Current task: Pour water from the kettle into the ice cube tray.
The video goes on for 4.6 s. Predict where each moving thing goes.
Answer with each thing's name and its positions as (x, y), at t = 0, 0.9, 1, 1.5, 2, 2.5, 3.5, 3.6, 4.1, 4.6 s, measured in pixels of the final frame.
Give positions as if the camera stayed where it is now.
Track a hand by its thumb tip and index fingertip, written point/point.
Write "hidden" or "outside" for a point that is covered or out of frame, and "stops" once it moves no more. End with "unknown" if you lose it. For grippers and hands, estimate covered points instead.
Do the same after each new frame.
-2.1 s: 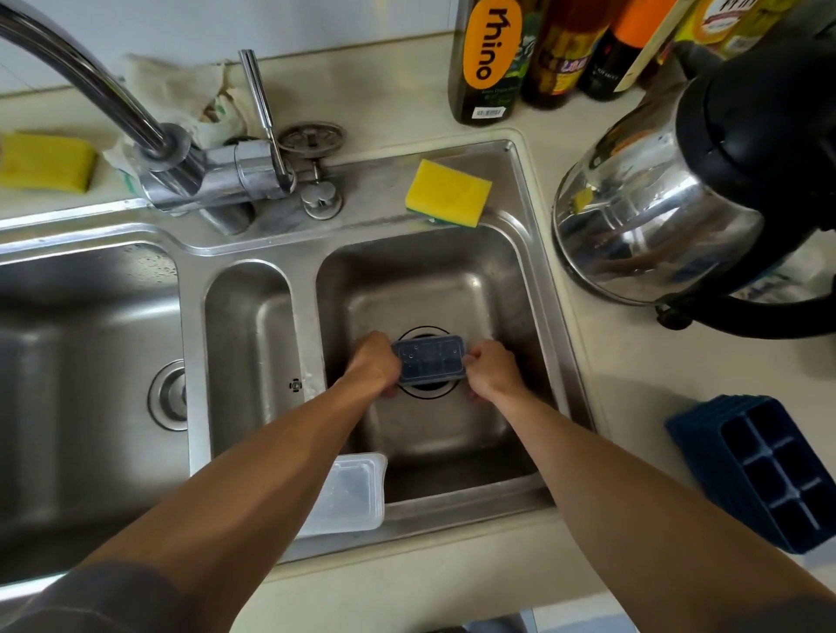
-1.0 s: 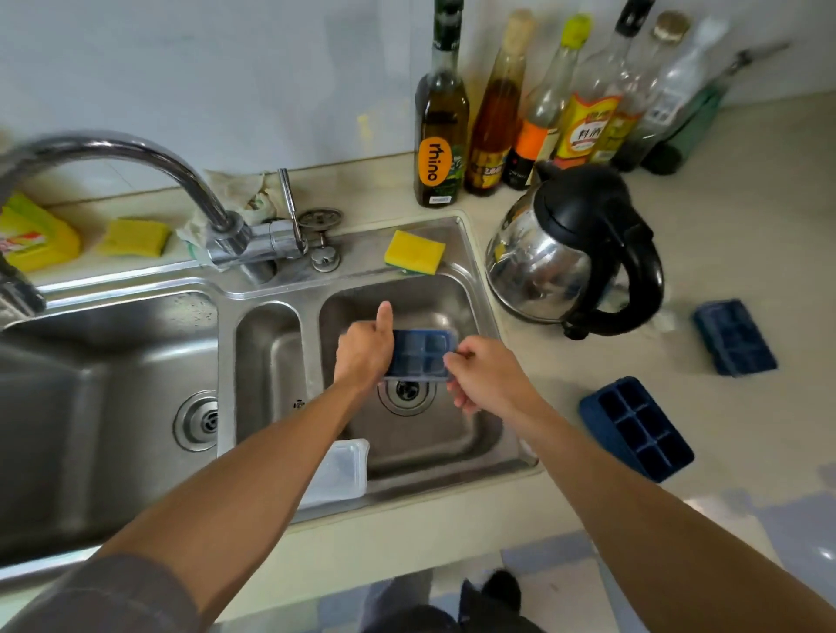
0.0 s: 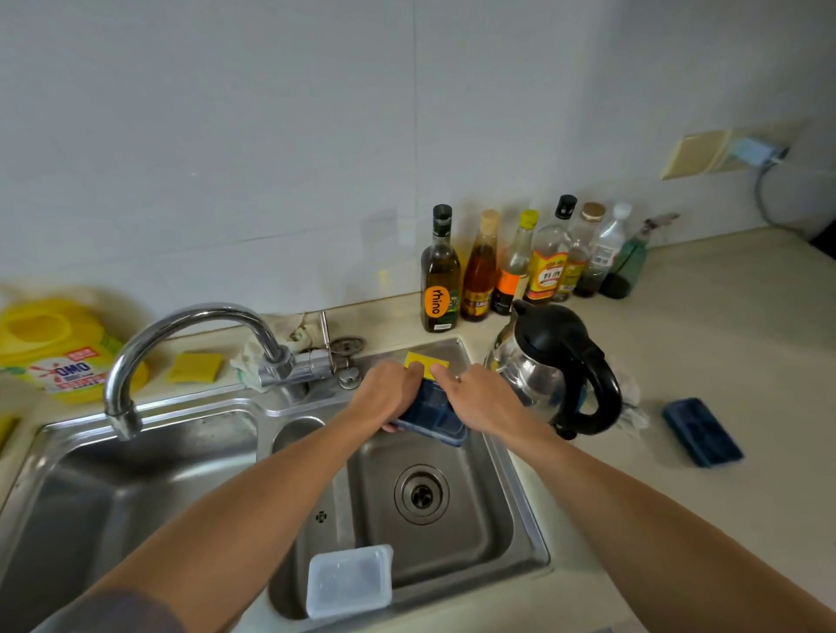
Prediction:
blue ice cube tray with clear lid: (432, 411) (447, 393) (452, 394) (464, 364) (457, 368) (416, 352) (472, 423) (472, 426) (434, 379) (419, 366)
left hand: (414, 360)/(405, 393) (427, 360)/(430, 379) (436, 358)/(438, 376) (460, 327)/(444, 333) (456, 330)/(441, 337) (409, 314)/(401, 315) (463, 419)/(453, 417) (465, 421)/(452, 423) (425, 380)/(427, 387) (413, 360)/(413, 357)
right hand: (443, 360)/(448, 387) (444, 337)/(455, 379) (447, 334)/(454, 376) (485, 299)/(467, 335) (472, 305)/(454, 340) (432, 391)/(420, 368) (444, 336)/(467, 377) (445, 339)/(471, 379) (440, 365)/(439, 380) (427, 376)/(421, 382)

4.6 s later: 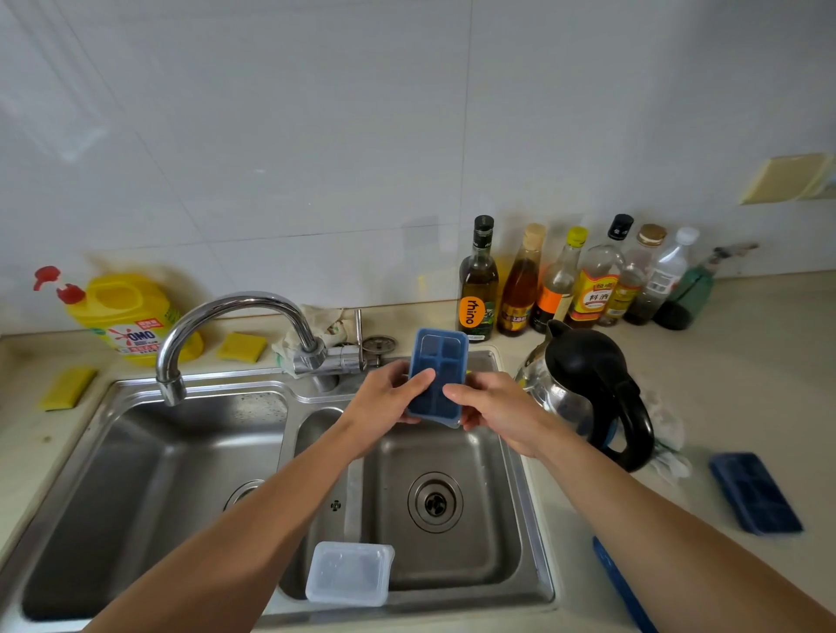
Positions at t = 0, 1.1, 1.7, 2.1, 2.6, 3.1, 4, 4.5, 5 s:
blue ice cube tray with clear lid: (438, 376) (446, 377) (747, 435) (812, 484) (770, 491) stops
blue ice cube tray: (626, 585) (626, 585) (626, 585) (626, 585) (626, 585) (626, 585) (627, 566) (647, 546) (649, 546)
blue ice cube tray: hidden hidden hidden hidden hidden hidden (650, 592) (660, 571) (664, 573)
left hand: (431, 369)/(433, 366) (437, 350)/(443, 365) (741, 401)/(740, 403) (807, 489)/(783, 471) (759, 495)/(742, 481) (759, 489)/(732, 474) (599, 529)/(594, 520) (614, 542)/(613, 542) (622, 541)/(614, 548)
right hand: (444, 387)/(439, 392) (459, 370)/(456, 390) (763, 427)/(747, 450) outside/(822, 495) (793, 493)/(773, 490) (792, 489)/(791, 494) (676, 587)/(673, 569) (706, 548)/(705, 554) (708, 546)/(696, 545)

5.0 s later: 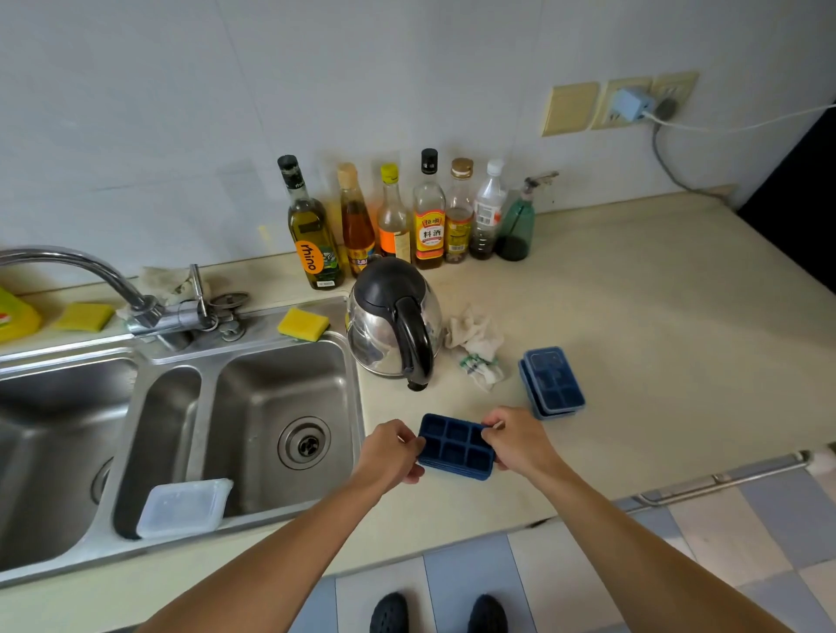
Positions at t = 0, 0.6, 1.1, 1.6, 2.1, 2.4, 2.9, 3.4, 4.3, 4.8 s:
blue ice cube tray: (457, 442) (402, 425) (293, 421) (298, 431) (297, 434) (296, 440) stops
steel kettle with black handle: (395, 320) (395, 320) (395, 320) (395, 320) (395, 320) (395, 320) (395, 320) (387, 317) (347, 420) (323, 445)
left hand: (419, 438)/(414, 445) (362, 413)/(364, 429) (257, 414)/(263, 416) (271, 434)/(277, 438) (274, 433)/(273, 433) (268, 402)/(275, 400) (299, 375)/(308, 381) (295, 387)/(306, 390) (269, 437)/(287, 436) (251, 468)/(277, 465)
right hand: (487, 431)/(481, 432) (425, 407)/(427, 406) (304, 406)/(308, 397) (315, 434)/(298, 425) (312, 428)/(305, 423) (297, 391)/(299, 387) (407, 289)/(416, 295) (401, 298)/(396, 341) (343, 403)/(351, 457) (303, 427)/(321, 481)

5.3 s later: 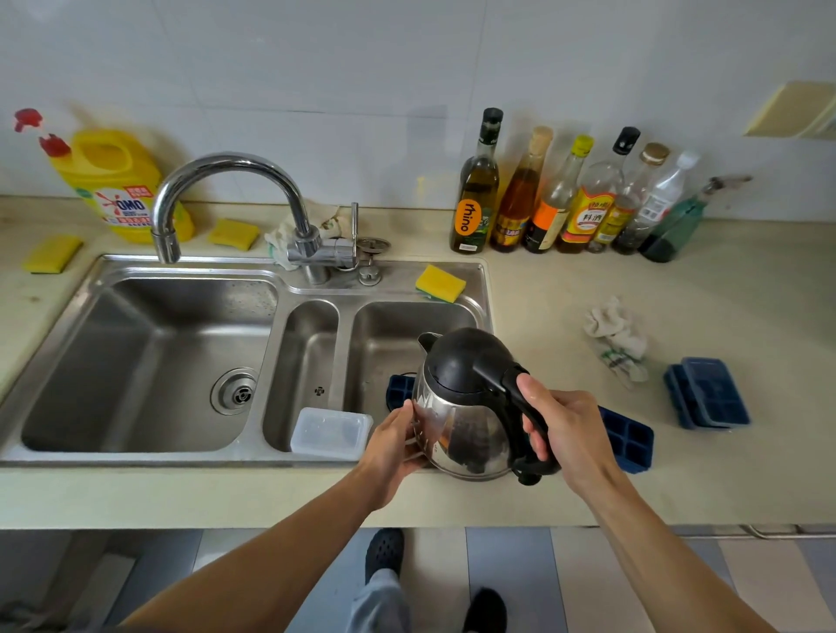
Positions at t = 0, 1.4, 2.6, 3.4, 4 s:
steel kettle with black handle: (470, 403) (465, 408) (480, 408) (488, 414) (496, 411)
left hand: (408, 406)/(432, 416) (404, 409)/(424, 422) (421, 409)/(440, 421) (430, 415)/(446, 428) (437, 410)/(454, 423)
right hand: (521, 376)/(525, 429) (504, 370)/(512, 421) (526, 370)/(535, 425) (538, 377)/(550, 435) (547, 374)/(558, 430)

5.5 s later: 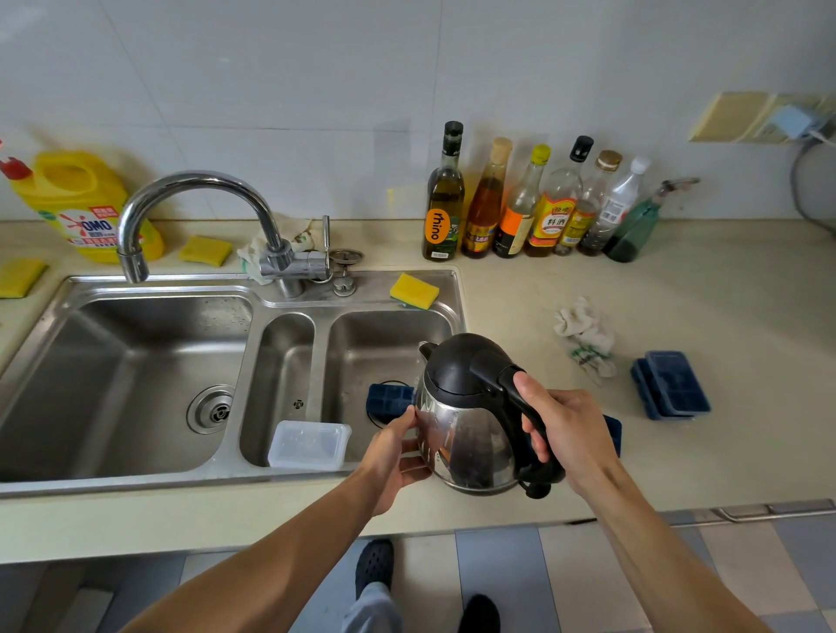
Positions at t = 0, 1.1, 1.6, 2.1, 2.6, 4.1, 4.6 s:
steel kettle with black handle: (470, 414) (471, 381) (506, 318) (522, 293) (530, 292) stops
clear plastic tray lid: (310, 445) (310, 445) (310, 445) (310, 445) (310, 445) (391, 391) (392, 400)
left hand: (413, 411)/(429, 426) (414, 374)/(430, 387) (455, 287)/(469, 287) (483, 277)/(489, 269) (371, 337)/(376, 342) (366, 385)/(368, 378) (370, 395)/(371, 389)
right hand: (515, 373)/(525, 429) (521, 345)/(520, 396) (564, 289)/(545, 329) (572, 274)/(554, 307) (465, 309)/(471, 323) (412, 397)/(416, 403) (409, 404)/(407, 400)

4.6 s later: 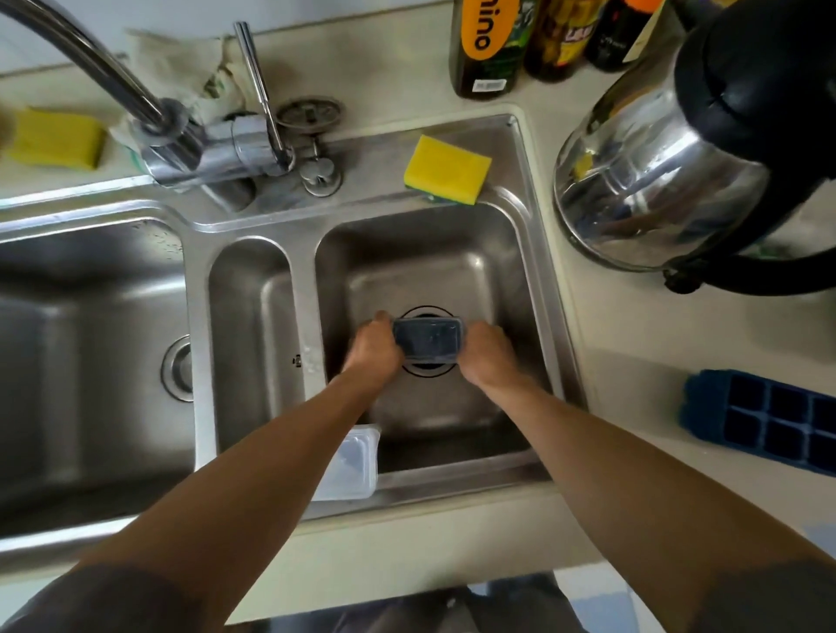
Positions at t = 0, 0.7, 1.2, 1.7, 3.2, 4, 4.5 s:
blue ice cube tray: (427, 341) (428, 339) (431, 337) (463, 344) (518, 234) (586, 277) (485, 217)
clear plastic tray lid: (427, 339) (428, 338) (431, 336) (463, 341) (516, 233) (581, 273) (481, 213)
left hand: (395, 339)/(395, 330) (392, 333)/(395, 339) (398, 304)/(394, 332) (420, 262)/(416, 322) (512, 103)/(475, 180) (613, 148)/(532, 192) (523, 63)/(428, 99)
right hand: (452, 345)/(448, 338) (467, 331)/(459, 336) (462, 334)/(453, 341) (517, 341)/(525, 380) (591, 137)/(536, 253) outside/(603, 176) (527, 239)/(492, 197)

